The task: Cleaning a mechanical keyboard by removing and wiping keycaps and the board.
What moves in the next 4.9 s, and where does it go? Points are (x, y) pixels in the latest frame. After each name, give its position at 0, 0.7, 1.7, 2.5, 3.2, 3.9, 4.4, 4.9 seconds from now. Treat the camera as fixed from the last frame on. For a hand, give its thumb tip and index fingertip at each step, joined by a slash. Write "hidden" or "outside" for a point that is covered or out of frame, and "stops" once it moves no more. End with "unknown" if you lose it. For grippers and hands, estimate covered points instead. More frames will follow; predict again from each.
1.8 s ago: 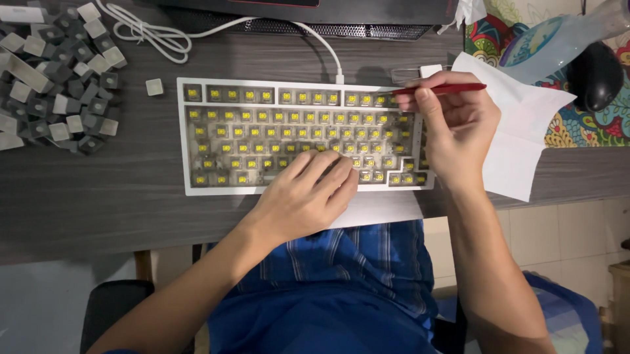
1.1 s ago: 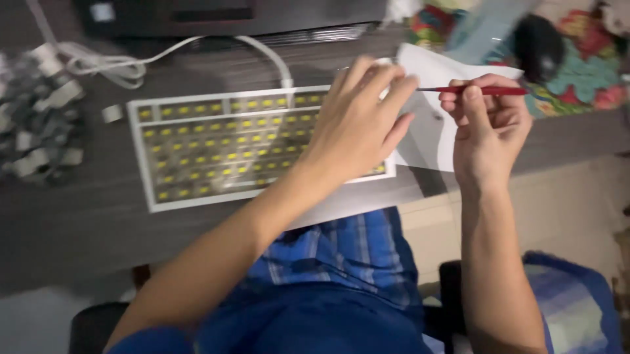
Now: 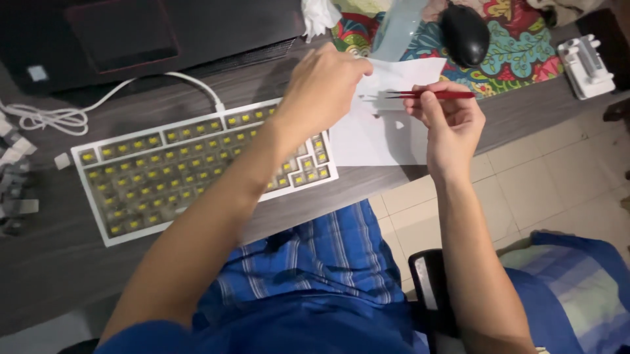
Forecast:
red tweezers: (429, 95) (354, 166) (347, 158) (384, 127) (440, 102) (445, 84) (392, 99) (346, 112)
left hand: (354, 81)/(368, 76) (274, 194)/(275, 180) (277, 191)/(280, 178) (303, 175)/(302, 157) (372, 103)/(378, 102) (335, 83)/(354, 76) (277, 114)/(292, 99) (261, 146)/(267, 120)
right hand: (428, 93)/(430, 87) (344, 171)/(340, 165) (338, 160)/(336, 155) (377, 129)/(378, 121) (442, 99)/(442, 92) (448, 78)/(446, 71) (387, 101)/(389, 90) (342, 117)/(342, 109)

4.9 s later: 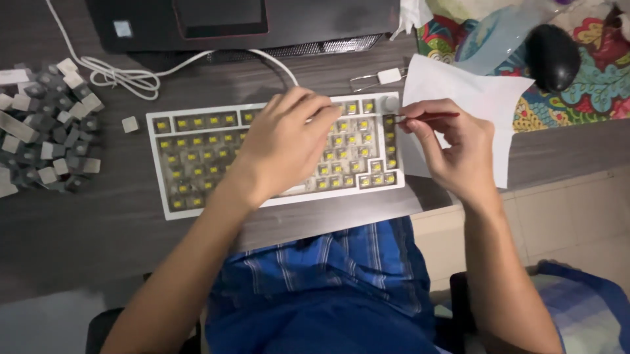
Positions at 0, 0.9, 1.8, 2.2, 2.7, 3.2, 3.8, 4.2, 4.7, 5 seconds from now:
red tweezers: (417, 116) (491, 107) (512, 105) (510, 5) outside outside (468, 71) (417, 148) (376, 155) (357, 158)
left hand: (325, 135)/(337, 110) (378, 126)/(398, 107) (451, 98)/(457, 96) (448, 14)/outside outside outside (348, 115)/(350, 74) (308, 188)/(308, 166) (269, 183)/(267, 167) (268, 189)/(266, 178)
right hand: (413, 120)/(414, 112) (487, 105)/(490, 103) (504, 103)/(513, 96) (489, 3)/outside outside outside (466, 39)/(444, 74) (397, 150)/(400, 142) (357, 159)/(365, 153) (336, 162)/(343, 155)

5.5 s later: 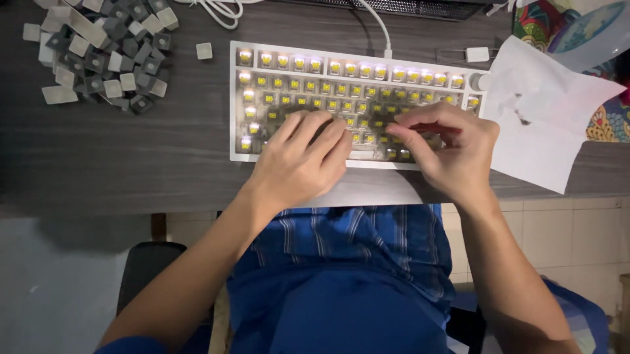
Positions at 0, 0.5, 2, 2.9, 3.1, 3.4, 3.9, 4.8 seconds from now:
red tweezers: (425, 128) (433, 115) (555, 134) (594, 154) (596, 153) (578, 146) (528, 115) (540, 119)
left hand: (340, 147)/(343, 133) (340, 146)/(343, 134) (474, 141)/(495, 114) (523, 106)/(535, 97) (515, 94)/(533, 94) (465, 88)/(484, 67) (395, 143)/(410, 111) (400, 141)/(420, 114)
right hand: (394, 128)/(403, 122) (405, 114)/(413, 111) (547, 121)/(553, 133) (593, 142)/(597, 149) (592, 142)/(597, 148) (557, 136)/(572, 133) (504, 108)/(513, 109) (525, 106)/(533, 113)

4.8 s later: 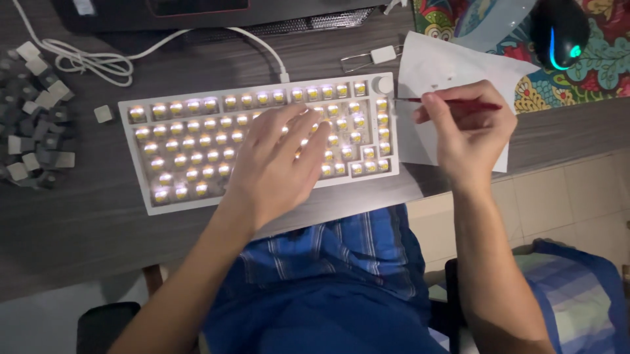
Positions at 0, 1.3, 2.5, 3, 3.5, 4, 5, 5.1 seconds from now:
red tweezers: (448, 102) (463, 109) (416, 109) (417, 106) (494, 107) (522, 114) (391, 96) (385, 97)
left hand: (319, 154)/(324, 128) (361, 84)/(381, 61) (319, 171)/(321, 158) (319, 173)/(321, 158) (408, 125)/(417, 103) (437, 106)/(437, 99) (207, 175)/(190, 145) (222, 178)/(211, 155)
right hand: (430, 94)/(440, 98) (440, 103)/(449, 102) (392, 105)/(400, 106) (395, 104)/(400, 103) (482, 94)/(490, 100) (520, 101)/(521, 108) (374, 96)/(382, 91) (368, 95)/(374, 91)

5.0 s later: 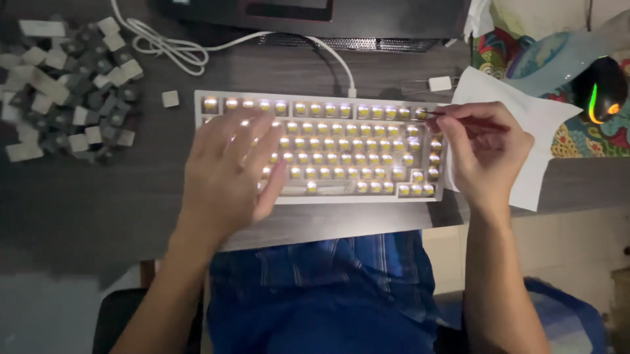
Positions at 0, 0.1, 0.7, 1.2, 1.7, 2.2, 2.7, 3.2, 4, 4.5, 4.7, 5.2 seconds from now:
red tweezers: (463, 120) (459, 120) (453, 121) (483, 111) (548, 147) (553, 146) (493, 136) (452, 125) (496, 121) (555, 148) (567, 147) (558, 144)
left hand: (277, 159)/(275, 127) (289, 165)/(290, 141) (290, 163)/(296, 145) (306, 164)/(311, 146) (506, 133)/(523, 119) (482, 127)/(497, 104) (374, 146)/(389, 116) (362, 158)/(368, 132) (409, 137)/(419, 109) (489, 122)/(494, 118) (493, 147)/(518, 102) (488, 102)/(495, 97)
right hand: (446, 117)/(454, 114) (442, 115)/(448, 113) (437, 115)/(443, 112) (486, 102)/(488, 101) (558, 139)/(557, 138) (567, 139)/(561, 140) (468, 135)/(485, 128) (432, 125)/(442, 119) (486, 112)/(496, 116) (555, 138)/(560, 143) (564, 137)/(571, 144) (575, 137)/(564, 141)

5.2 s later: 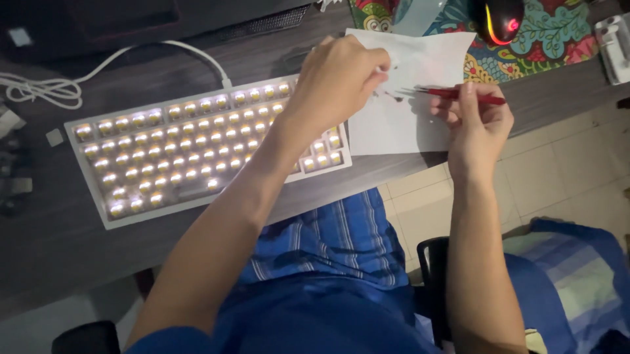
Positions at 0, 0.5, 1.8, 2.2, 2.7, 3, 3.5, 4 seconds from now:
red tweezers: (460, 94) (389, 156) (374, 158) (382, 150) (415, 123) (435, 113) (430, 107) (284, 140)
left hand: (376, 76)/(383, 68) (273, 174)/(279, 155) (299, 188)/(304, 173) (300, 188)/(305, 173) (339, 165)/(337, 141) (380, 119)/(380, 116) (354, 143)/(350, 107) (210, 201)/(170, 148)
right hand: (471, 83)/(465, 89) (378, 155)/(379, 151) (358, 159)/(362, 153) (368, 149)/(372, 145) (415, 112)/(418, 121) (442, 102)/(442, 105) (433, 103)/(440, 106) (272, 148)/(273, 137)

